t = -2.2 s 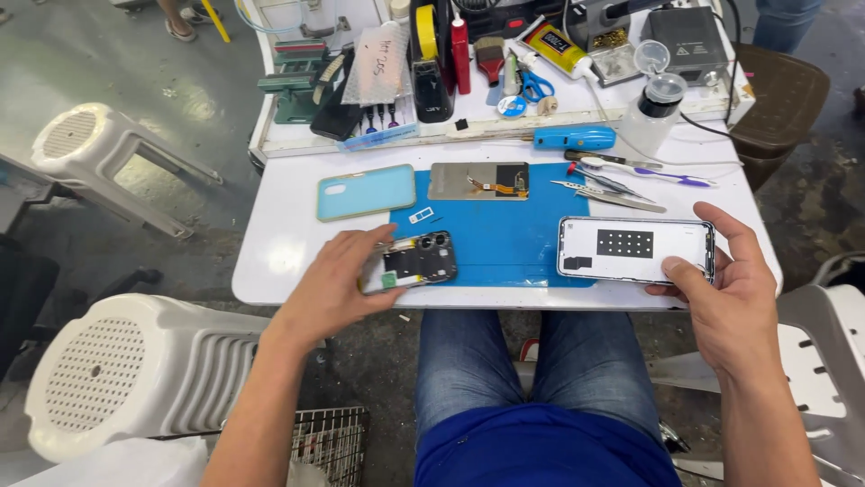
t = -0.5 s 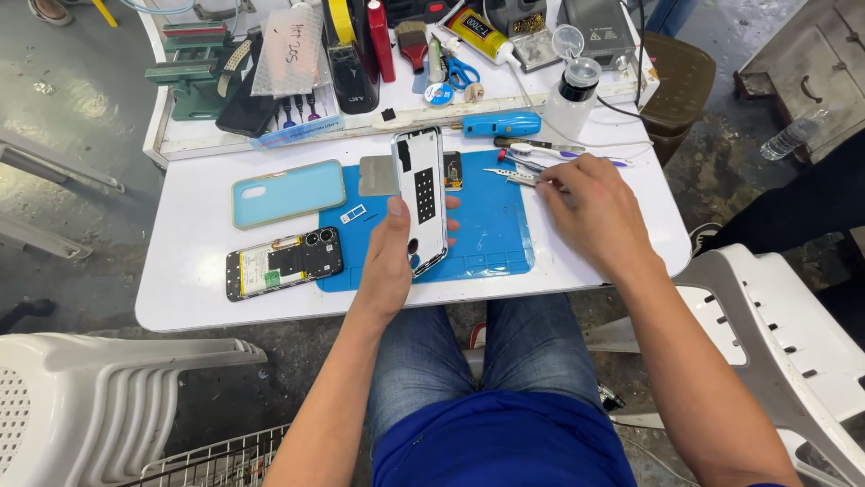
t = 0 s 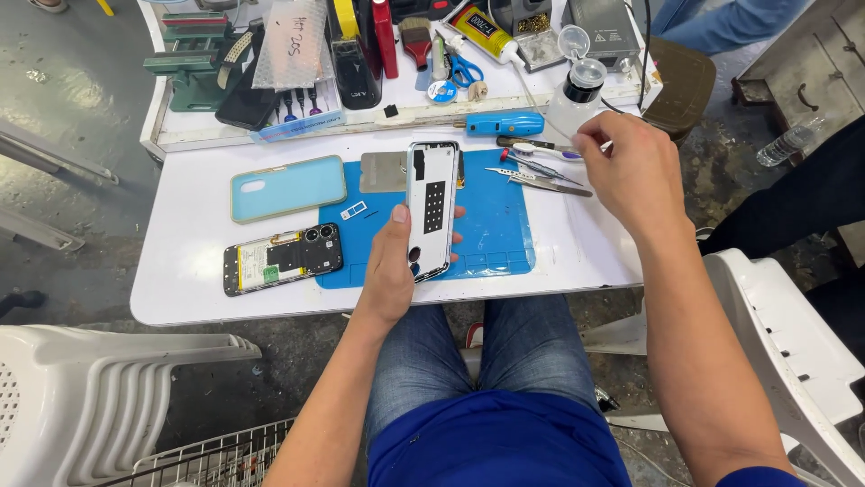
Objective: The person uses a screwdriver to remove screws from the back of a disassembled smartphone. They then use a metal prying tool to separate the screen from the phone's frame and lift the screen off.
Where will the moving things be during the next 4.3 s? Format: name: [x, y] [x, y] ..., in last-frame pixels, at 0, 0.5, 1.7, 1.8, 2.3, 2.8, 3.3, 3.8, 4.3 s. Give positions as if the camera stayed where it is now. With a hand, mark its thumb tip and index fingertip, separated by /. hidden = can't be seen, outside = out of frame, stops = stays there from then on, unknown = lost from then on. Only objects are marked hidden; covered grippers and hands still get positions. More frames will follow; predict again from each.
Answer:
white phone back cover with frame: [432, 210] [415, 206] [465, 225] stops
metal prying blade with brown handle: [532, 143] [511, 142] [589, 201] [590, 233] [533, 252] [521, 237] stops
left hand: [402, 206]/[454, 197] [379, 201]/[444, 195] [453, 236]/[453, 252] [450, 232]/[436, 246] [448, 229]/[454, 211] [440, 229]/[456, 216] stops
right hand: [583, 142]/[579, 135] [552, 151]/[537, 146] [579, 214]/[581, 195] [598, 236]/[596, 235] [542, 260]/[533, 250] [528, 249]/[524, 242] [529, 244]/[522, 239] stops

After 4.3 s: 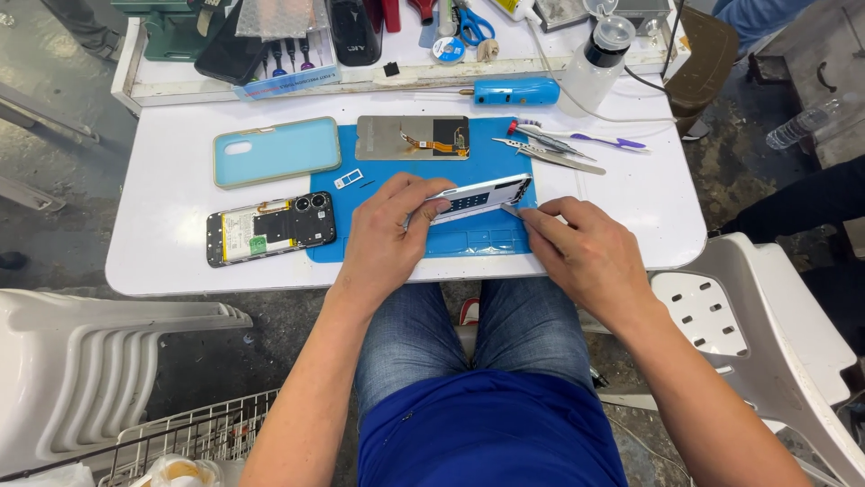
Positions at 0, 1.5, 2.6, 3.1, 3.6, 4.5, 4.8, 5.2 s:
white phone back cover with frame: [466, 202] [470, 205] [470, 204] [470, 203] [469, 205] [469, 206] [467, 203] [432, 159]
metal prying blade with brown handle: [519, 214] [503, 228] [493, 229] [487, 231] [474, 230] [465, 234] [462, 237] [580, 190]
left hand: [442, 198]/[454, 186] [446, 200]/[454, 184] [445, 199]/[453, 185] [445, 198]/[453, 184] [445, 198]/[450, 183] [445, 199]/[451, 183] [444, 200]/[450, 183] [405, 179]/[398, 166]
right hand: [532, 227]/[523, 215] [508, 231]/[504, 227] [498, 234]/[494, 231] [491, 237]/[487, 233] [480, 236]/[478, 234] [473, 239]/[471, 238] [470, 243]/[465, 240] [579, 192]/[573, 184]

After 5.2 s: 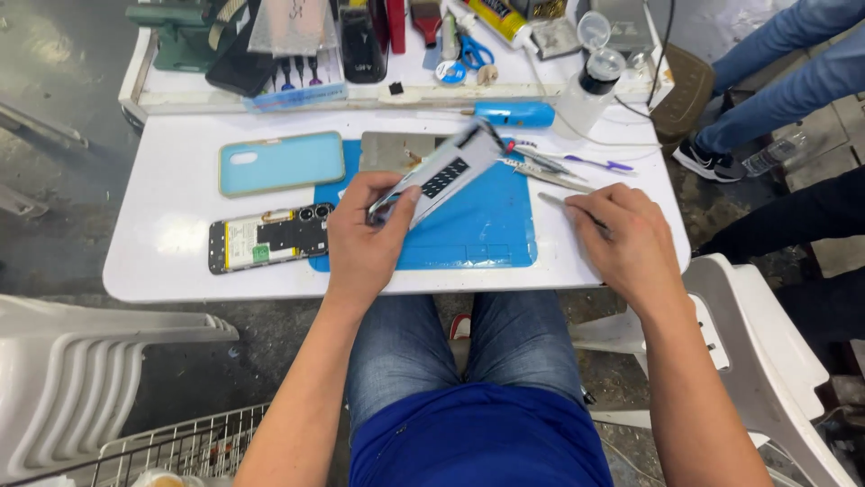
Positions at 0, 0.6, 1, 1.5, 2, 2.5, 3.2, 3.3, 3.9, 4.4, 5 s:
white phone back cover with frame: [439, 176] [417, 155] [593, 211] [697, 270] [702, 285] [687, 297] [687, 341] [696, 345] [726, 372] [658, 289] [691, 313]
white and purple toothbrush: [599, 164] [584, 160] [699, 300] [843, 312] outside outside outside outside outside outside outside
left hand: [413, 193]/[407, 182] [418, 193]/[415, 161] [571, 248]/[582, 222] [652, 313]/[670, 272] [649, 320]/[681, 284] [644, 330]/[666, 289] [657, 376]/[678, 339] [684, 387]/[695, 319] [726, 428]/[768, 330] [653, 326]/[662, 237] [687, 317]/[712, 290]
right hand: [575, 211]/[569, 204] [588, 166]/[581, 159] [662, 287]/[664, 275] [835, 321]/[826, 316] [859, 334]/[855, 327] outside [790, 327]/[774, 307] [783, 329]/[764, 319] [776, 337]/[725, 308] [795, 391]/[754, 362] [753, 417]/[749, 398]

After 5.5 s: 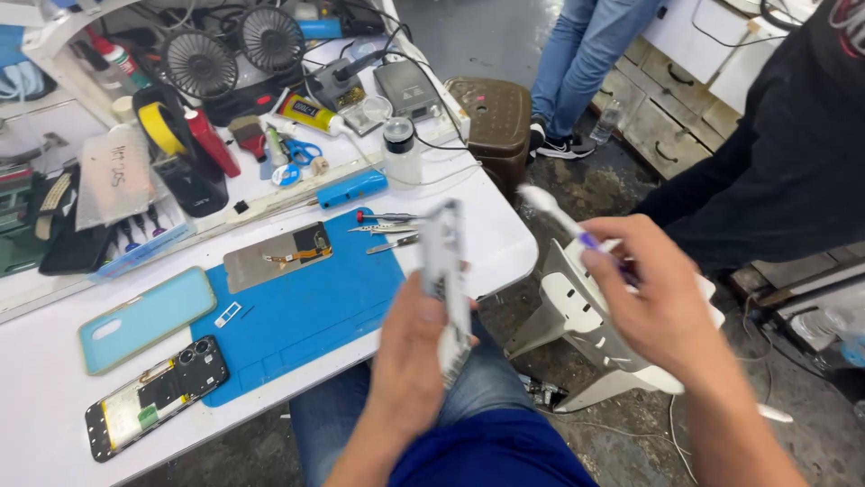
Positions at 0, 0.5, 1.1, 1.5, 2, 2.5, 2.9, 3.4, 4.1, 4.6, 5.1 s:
white phone back cover with frame: [447, 291] [300, 308] [432, 257] [444, 251] [452, 248] [457, 244] stops
metal prying blade with brown handle: [397, 243] [397, 243] [567, 246] [532, 213] [513, 202] [513, 201] [515, 199] [516, 201] [508, 203] stops
white and purple toothbrush: [584, 237] [503, 219] [433, 203] stops
left hand: [435, 308]/[464, 274] [327, 283]/[362, 273] [413, 260]/[437, 243] [437, 243]/[453, 231] [451, 252]/[452, 231] stops
right hand: [586, 254]/[580, 234] [424, 231]/[416, 234] [552, 244]/[568, 239] [502, 223]/[526, 204] [484, 209]/[481, 208] [479, 210]/[473, 215] [482, 208]/[475, 215] [479, 209]/[474, 218] [477, 214]/[472, 220] [473, 214]/[471, 221] [470, 219]/[468, 225]

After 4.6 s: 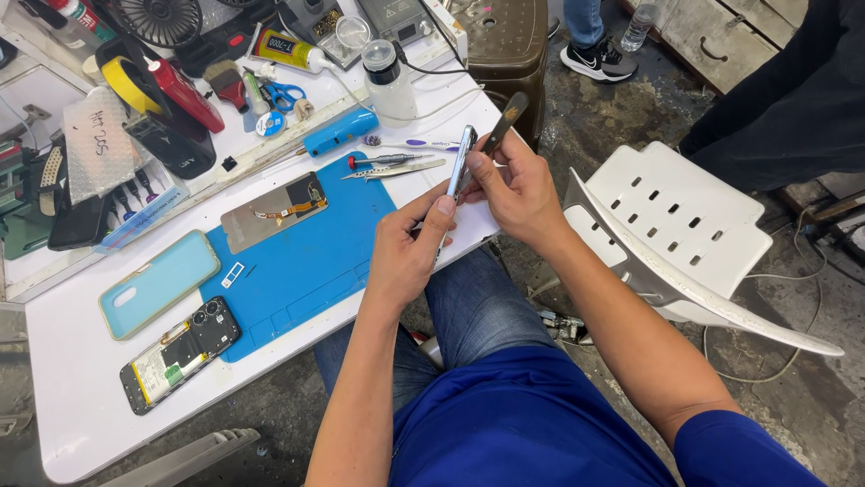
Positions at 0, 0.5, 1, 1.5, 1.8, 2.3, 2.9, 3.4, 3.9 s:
white phone back cover with frame: [456, 189] [454, 189] [450, 194] [447, 192] [447, 192] [459, 187] [443, 191] [439, 192] [422, 194]
metal prying blade with brown handle: [495, 137] [491, 141] [493, 142] [499, 140] [501, 141] [498, 142] [491, 155] [512, 143] [489, 141]
left hand: [453, 200]/[454, 179] [447, 199]/[452, 179] [446, 198]/[452, 179] [438, 197]/[448, 180] [438, 196]/[449, 180] [452, 201]/[453, 181] [436, 193]/[446, 176] [431, 194]/[447, 175] [399, 203]/[437, 181]
right hand: [469, 151]/[469, 159] [466, 157]/[466, 164] [470, 157]/[467, 164] [473, 156]/[473, 160] [475, 156]/[473, 160] [472, 158]/[475, 166] [466, 171]/[470, 172] [491, 145]/[487, 151] [478, 147]/[471, 152]

